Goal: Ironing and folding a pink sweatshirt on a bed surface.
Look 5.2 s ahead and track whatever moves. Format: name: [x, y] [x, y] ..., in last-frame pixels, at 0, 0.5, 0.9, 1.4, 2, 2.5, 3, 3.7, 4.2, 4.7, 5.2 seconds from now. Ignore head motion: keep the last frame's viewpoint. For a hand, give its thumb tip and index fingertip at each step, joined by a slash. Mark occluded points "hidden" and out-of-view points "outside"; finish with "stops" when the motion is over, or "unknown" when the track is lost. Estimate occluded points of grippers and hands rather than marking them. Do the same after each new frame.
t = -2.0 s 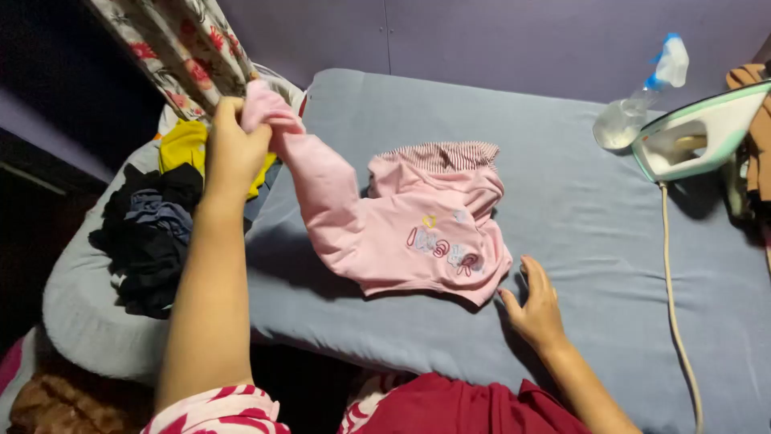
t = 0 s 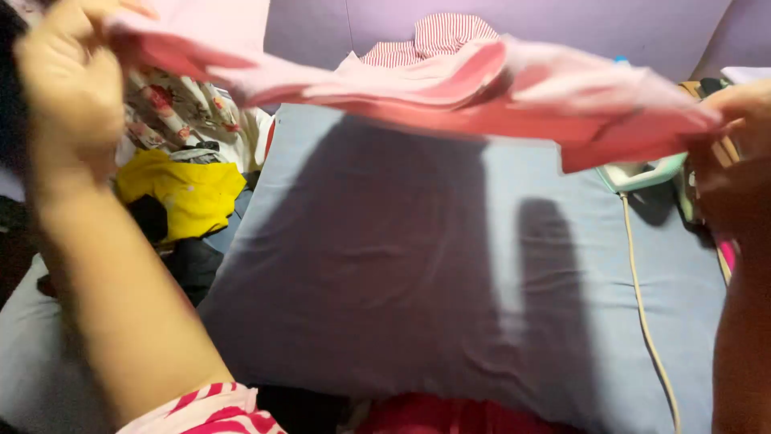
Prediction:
pink sweatshirt with striped hem: [422, 82] [401, 210] [398, 210] [390, 202] [406, 204] [413, 208] [415, 206] [403, 205] [415, 206] stops
left hand: [148, 96]/[171, 92] [367, 270]/[351, 268] [390, 291]/[376, 295] [452, 288]/[438, 273] [528, 305]/[528, 308] [552, 298]/[546, 305] [574, 322]/[561, 307] [560, 349]/[566, 338] [600, 362]/[587, 322] [570, 327]/[570, 322] [562, 322]/[563, 317]
right hand: [640, 158]/[651, 157] [564, 250]/[560, 245] [564, 231]/[572, 230] [570, 304]/[592, 282] [554, 344]/[560, 333] [587, 364]/[587, 356] [655, 364]/[654, 359] [612, 355]/[619, 340] [623, 356]/[632, 349] [610, 356]/[615, 332] [610, 349]/[608, 328]

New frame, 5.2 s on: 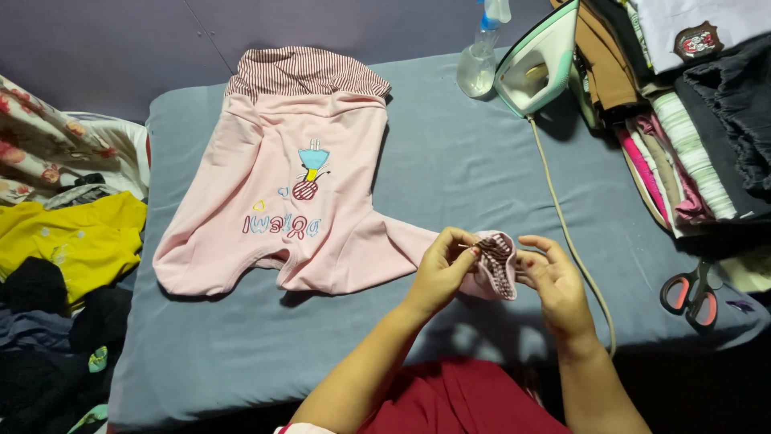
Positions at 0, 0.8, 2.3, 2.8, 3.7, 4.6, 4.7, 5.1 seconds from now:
clear spray bottle with blue nozzle: [481, 55] [481, 55] [481, 55] [481, 55] [481, 55] [481, 55] [483, 57] [463, 76]
left hand: [476, 251]/[476, 246] [338, 261]/[318, 256] [406, 319]/[401, 306] [502, 384]/[524, 335] [402, 257]/[382, 219] [404, 263]/[377, 221] stops
right hand: [522, 263]/[518, 243] [543, 256]/[559, 243] [520, 271]/[532, 248] [587, 343]/[593, 335] [489, 233]/[503, 199] [489, 48]/[526, 21] [491, 28]/[527, 12] [491, 64]/[503, 53]

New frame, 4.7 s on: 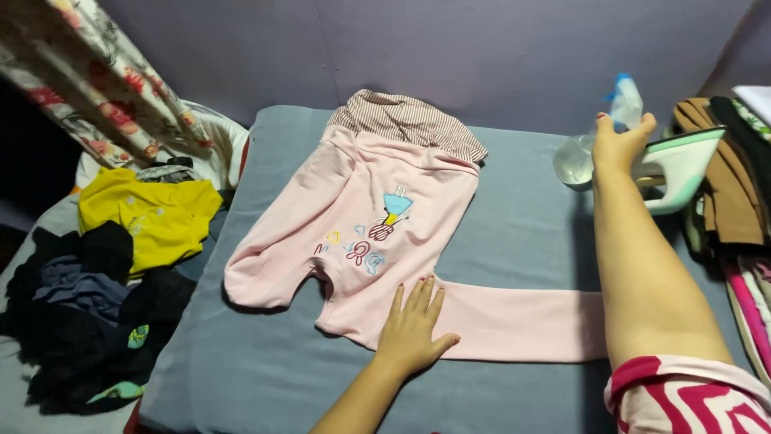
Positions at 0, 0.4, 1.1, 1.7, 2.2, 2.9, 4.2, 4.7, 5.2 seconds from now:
clear spray bottle with blue nozzle: [588, 147] [572, 170] [570, 316] outside outside [554, 157] [562, 170] stops
mint green and white iron: [672, 169] [672, 169] [672, 169] [672, 169] [672, 169] [672, 169] [614, 385] [635, 394] [667, 396]
left hand: [457, 340]/[438, 285] [457, 340]/[437, 287] [400, 361]/[376, 319] [364, 346]/[355, 328] [369, 347]/[356, 327] [399, 381]/[381, 332] [425, 300]/[424, 284] [415, 296]/[404, 287] [543, 386]/[544, 334]
right hand: [600, 117]/[644, 109] [598, 159]/[615, 151] [554, 301]/[557, 263] outside outside [560, 133]/[581, 100] [636, 355]/[654, 337] [645, 366]/[677, 359] [673, 366]/[707, 370]

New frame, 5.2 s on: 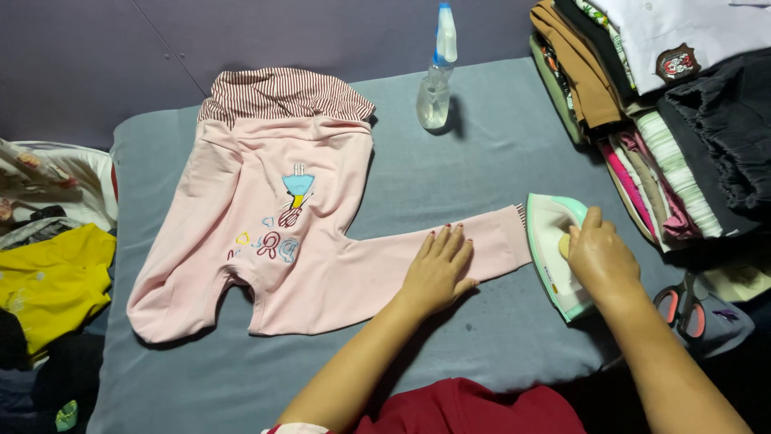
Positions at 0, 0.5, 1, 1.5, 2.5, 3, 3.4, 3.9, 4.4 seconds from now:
mint green and white iron: [563, 251] [530, 248] [468, 246] [418, 246] [407, 249] [446, 271] [404, 278] [363, 290] [303, 306]
left hand: [474, 281]/[464, 238] [455, 267]/[446, 234] [346, 238]/[340, 233] [326, 243]/[303, 230] [337, 328]/[319, 301] [267, 334]/[255, 326] [265, 305]/[249, 313] [266, 272]/[254, 282] [251, 283]/[233, 293]
right hand: [569, 229]/[594, 223] [540, 229]/[553, 213] [463, 244]/[481, 226] [413, 242]/[429, 223] [398, 239]/[415, 223] [451, 264]/[467, 244] [405, 269]/[419, 246] [362, 287]/[379, 265] [305, 306]/[323, 280]

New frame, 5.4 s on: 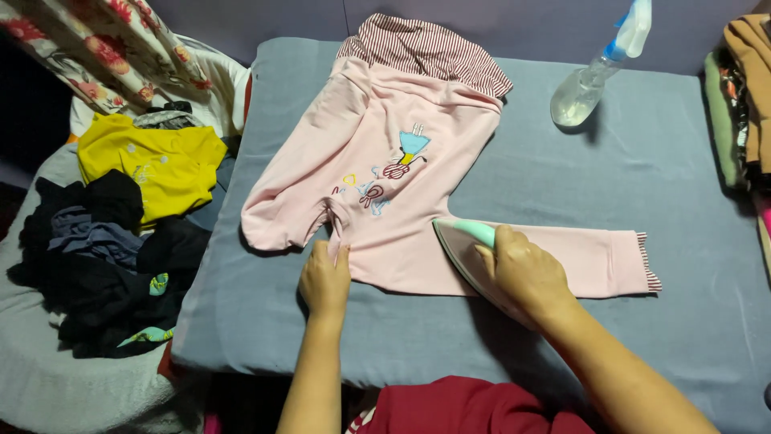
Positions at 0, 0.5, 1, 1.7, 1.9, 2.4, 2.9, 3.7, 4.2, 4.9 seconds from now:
pink sweatshirt with striped hem: [388, 169] [392, 167] [391, 166] [388, 167] [387, 168] [387, 167] [388, 172] [402, 168] [440, 140] [470, 147]
mint green and white iron: [484, 263] [537, 272] [559, 304] [557, 292] [531, 320] [631, 274] [694, 201] [754, 231] stops
left hand: [347, 246]/[329, 249] [340, 242]/[326, 242] [338, 241]/[324, 239] [326, 236]/[315, 236] [327, 236]/[316, 238] [331, 237]/[317, 238] [335, 239]/[318, 239] [332, 214]/[333, 196] [415, 73]/[408, 68] [537, 134]/[531, 129]
right hand: [482, 252]/[507, 246] [540, 260]/[570, 254] [563, 293]/[590, 286] [550, 300]/[572, 284] [527, 331]/[548, 315] [635, 250]/[667, 255] [710, 191]/[739, 197] [609, 301]/[613, 274] [633, 356]/[613, 347] [725, 315]/outside

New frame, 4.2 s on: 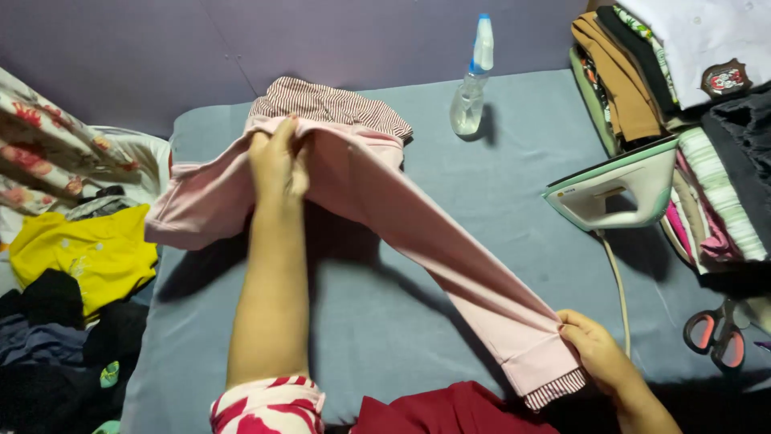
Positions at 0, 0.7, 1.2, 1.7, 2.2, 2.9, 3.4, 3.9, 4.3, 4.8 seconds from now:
pink sweatshirt with striped hem: [335, 175] [378, 171] [360, 165] stops
mint green and white iron: [617, 190] [617, 190] [580, 202] [491, 255] [501, 240] [480, 186] [541, 243] [471, 244] [535, 239] [540, 287]
left hand: [294, 123]/[289, 119] [429, 149]/[425, 146] [421, 206]/[410, 194] [416, 205]/[413, 190] [414, 205]/[410, 188] [420, 210]/[410, 181] [416, 209]/[410, 180] [409, 203]/[407, 179] stops
right hand: [560, 328]/[543, 323] [620, 270]/[664, 252] [612, 216]/[634, 197] [504, 256]/[513, 231] [509, 234]/[527, 213] [487, 174]/[509, 151] [559, 228]/[576, 209] [481, 238]/[496, 213] [546, 229]/[568, 218] [561, 275]/[580, 252]

